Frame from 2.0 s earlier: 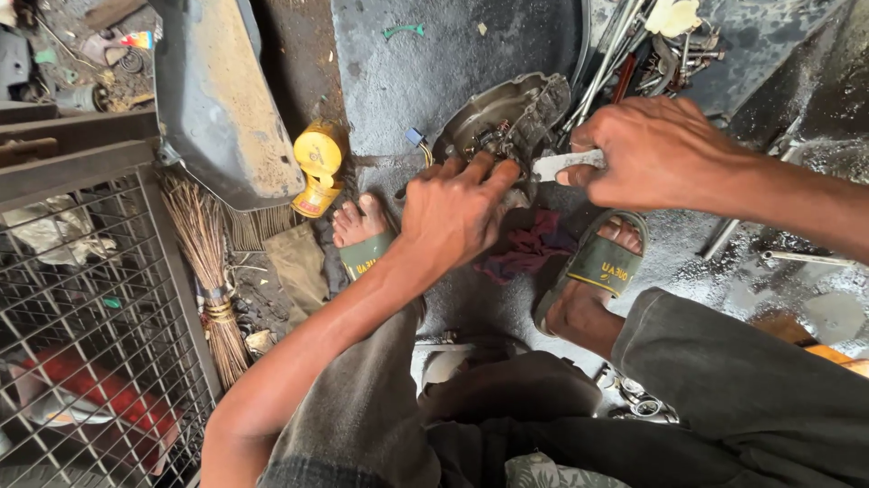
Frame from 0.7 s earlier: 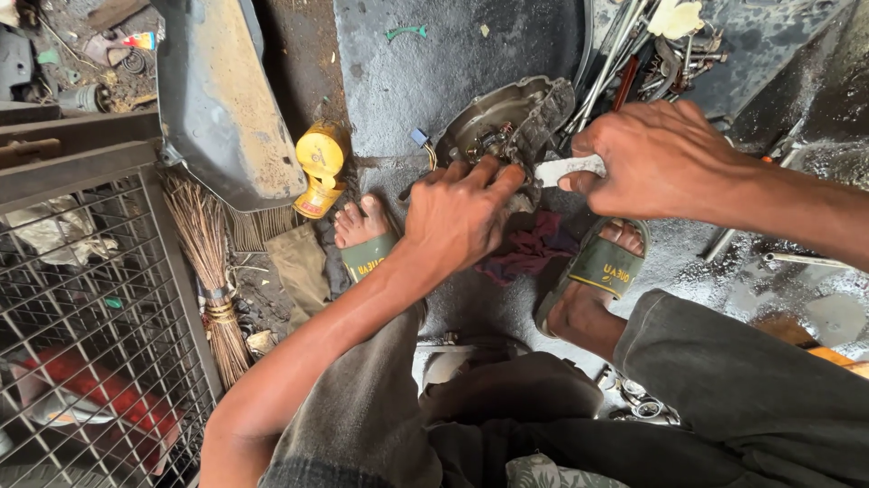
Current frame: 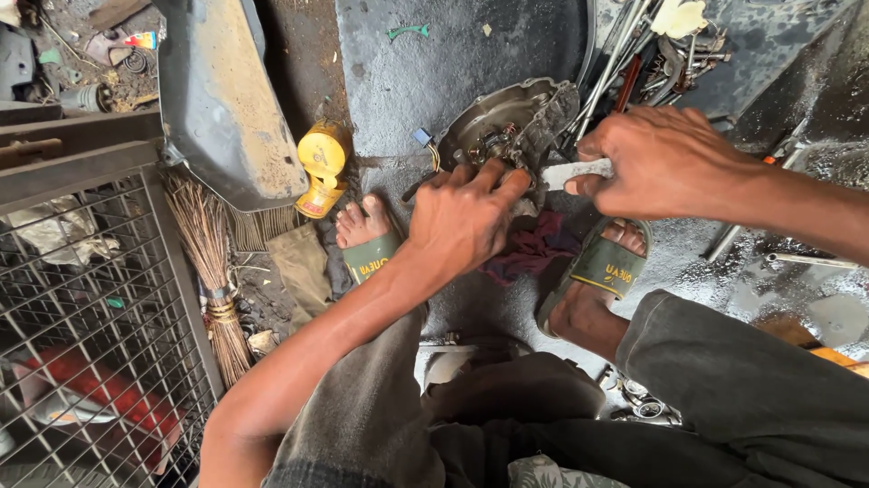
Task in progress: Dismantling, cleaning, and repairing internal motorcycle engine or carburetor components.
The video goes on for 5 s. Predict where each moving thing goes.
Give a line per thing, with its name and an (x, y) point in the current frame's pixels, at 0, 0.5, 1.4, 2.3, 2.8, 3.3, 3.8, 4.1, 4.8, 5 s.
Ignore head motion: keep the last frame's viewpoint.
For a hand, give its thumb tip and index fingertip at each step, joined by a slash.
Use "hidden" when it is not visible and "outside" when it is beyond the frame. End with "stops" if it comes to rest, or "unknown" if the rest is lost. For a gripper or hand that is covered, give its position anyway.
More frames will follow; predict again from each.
gray metal engine side cover: (512, 134) (513, 131) (516, 137) (514, 133) (515, 133) (517, 138) (518, 132) (514, 130) (489, 232) (480, 217)
flat metal scraper blade: (577, 172) (579, 165) (579, 192) (557, 203) (586, 171) (569, 203) (560, 215) (636, 125) (650, 122) (641, 128)
left hand: (499, 204)/(516, 178) (504, 206)/(519, 179) (504, 212)/(523, 182) (508, 200)/(515, 179) (500, 208)/(511, 178) (494, 209)/(513, 188) (502, 220)/(522, 191) (503, 208)/(511, 184) (457, 176)/(450, 167) (432, 168)/(437, 177)
right hand: (586, 200)/(596, 173) (586, 193)/(597, 164) (587, 213)/(594, 185) (564, 203)/(603, 225) (588, 194)/(592, 181) (574, 219)/(600, 212) (574, 217)/(610, 232) (640, 149)/(640, 170) (646, 142)/(658, 152) (644, 146)/(655, 152)

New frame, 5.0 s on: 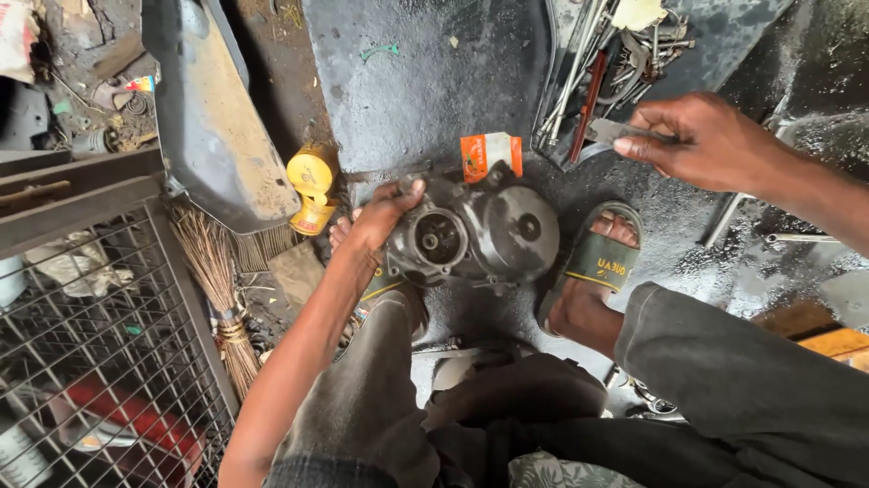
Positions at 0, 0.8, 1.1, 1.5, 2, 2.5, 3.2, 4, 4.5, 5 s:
gray metal engine side cover: (472, 230) (484, 157) (480, 160) (478, 162) (480, 172) (421, 178) (411, 174) (412, 176) (417, 184) (424, 183)
flat metal scraper blade: (621, 134) (578, 137) (539, 125) (533, 132) (594, 133) (537, 169) (497, 106) (470, 110) (480, 107) (476, 128)
left hand: (421, 186)/(429, 194) (467, 232)/(457, 199) (467, 234)/(466, 199) (464, 229)/(469, 197) (455, 232)/(447, 192) (384, 225)/(362, 193) (374, 218)/(346, 194) (382, 214)/(353, 194) (392, 228)/(362, 207) (401, 232)/(372, 216)
right hand: (623, 152)/(638, 156) (584, 152)/(606, 150) (549, 141)/(569, 139) (562, 144)/(562, 135) (589, 154)/(586, 146) (535, 189)/(532, 153) (515, 106)/(489, 87) (486, 100)/(487, 108) (500, 97)/(502, 100) (489, 119)/(488, 124)

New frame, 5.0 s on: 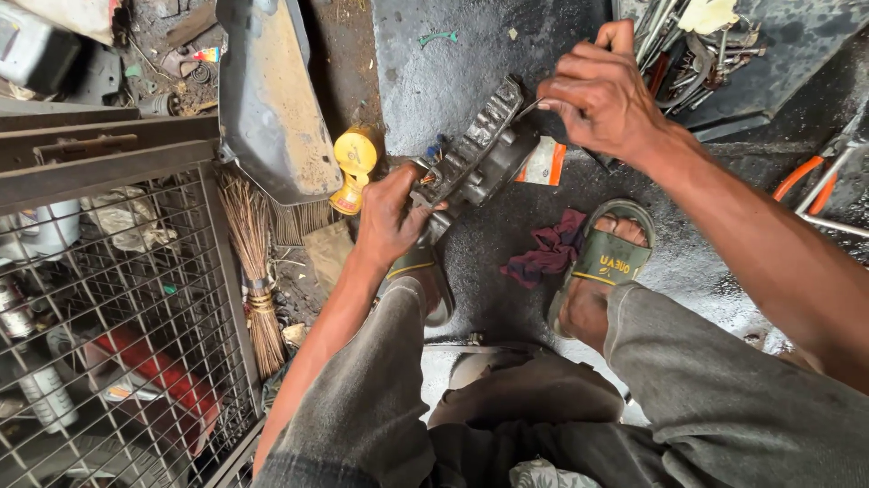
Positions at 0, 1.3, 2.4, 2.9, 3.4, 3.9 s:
gray metal engine side cover: (475, 156) (487, 169) (477, 156) (481, 150) (494, 138) (502, 133)
flat metal scraper blade: (531, 108) (551, 156) (541, 152) (532, 178) (550, 140) (544, 171)
left hand: (448, 202)/(421, 184) (449, 213)/(434, 199) (453, 200)/(426, 180) (456, 195)/(430, 176) (478, 178)/(459, 141) (485, 182)/(465, 142)
right hand: (545, 100)/(543, 105) (585, 156)/(561, 146) (573, 141)/(558, 139) (534, 184)/(534, 170) (595, 151)/(556, 122) (561, 200)/(547, 140)

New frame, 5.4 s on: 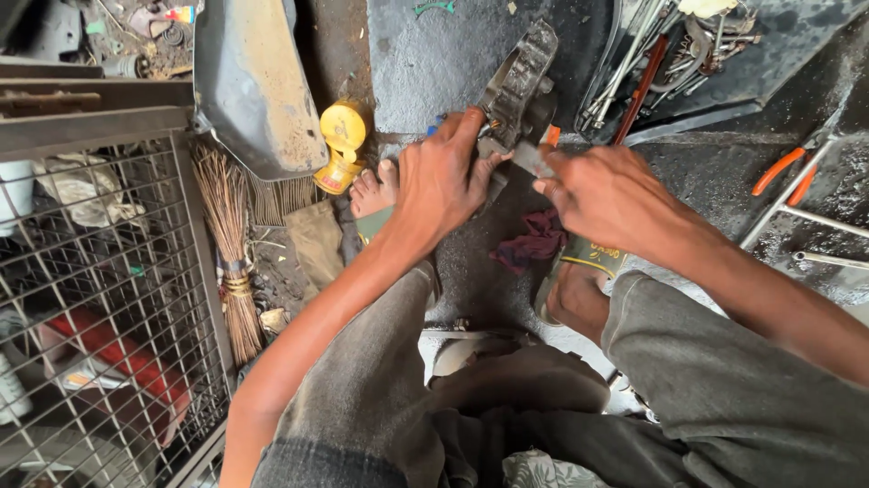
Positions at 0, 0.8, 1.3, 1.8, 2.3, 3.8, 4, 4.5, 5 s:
gray metal engine side cover: (515, 103) (497, 101) (501, 108) (532, 135) (520, 128) (536, 116) (536, 109) stops
flat metal scraper blade: (535, 161) (516, 156) (519, 171) (591, 191) (647, 200) (574, 165) (620, 171) (584, 178) (573, 176)
left hand: (495, 155)/(479, 114) (472, 124)/(456, 113) (477, 125)/(464, 118) (531, 171)/(515, 146) (511, 142)/(483, 121) (536, 183)/(520, 100) (533, 177)/(523, 101) stops
right hand: (546, 187)/(546, 152) (570, 200)/(542, 146) (521, 197)/(507, 166) (590, 220)/(581, 176) (705, 234)/(677, 196) (632, 177)/(603, 159) (679, 185)/(661, 176) (623, 221)/(608, 187) (600, 228)/(595, 186)

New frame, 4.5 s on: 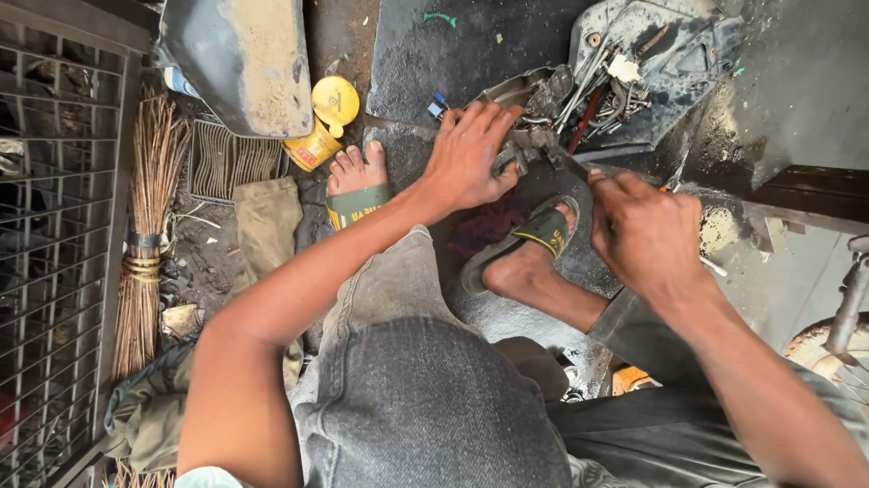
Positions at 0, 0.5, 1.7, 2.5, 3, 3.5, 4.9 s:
gray metal engine side cover: (524, 113) (527, 111) (522, 102) (523, 104) (522, 101) (524, 103) (494, 105)
flat metal scraper blade: (574, 165) (567, 162) (569, 160) (554, 164) (554, 160) (559, 139) (395, 17)
right hand: (602, 201)/(594, 173) (585, 206)/(586, 170) (582, 196)/(585, 171) (570, 213)/(568, 166) (578, 214)/(571, 161) (585, 198)/(579, 136) (415, 18)/(403, 10)

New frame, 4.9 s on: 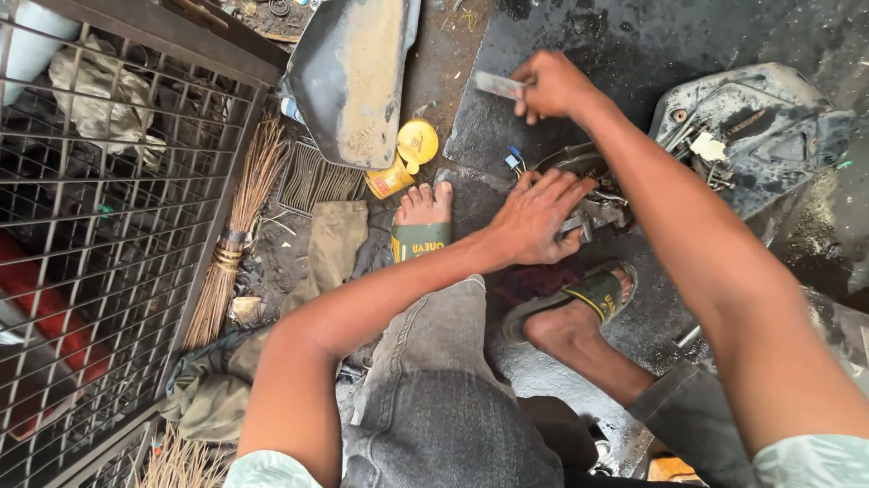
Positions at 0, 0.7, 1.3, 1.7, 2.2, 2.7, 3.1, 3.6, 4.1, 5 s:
gray metal engine side cover: (577, 187) (603, 192) (608, 202) (605, 199) (606, 202) (599, 203) (598, 217) (603, 215) stops
flat metal scraper blade: (500, 87) (631, 99) (680, 286) (671, 269) (657, 247) (658, 261) (659, 271) (684, 285) (674, 270) (660, 262)
left hand: (572, 236)/(589, 180) (591, 243)/(605, 187) (601, 249)/(627, 194) (601, 248)/(628, 194) (600, 249)/(630, 198) (598, 254)/(625, 206) (599, 285)/(629, 239) (601, 274)/(633, 227) (601, 272)/(631, 223) (607, 266)/(628, 219)
right hand: (519, 91)/(509, 82) (636, 126)/(634, 93) (679, 316)/(686, 260) (675, 305)/(677, 250) (694, 302)/(669, 238) (686, 271)/(650, 235) (693, 289)/(650, 265) (710, 326)/(689, 276) (705, 315)/(681, 266) (713, 313)/(664, 252)

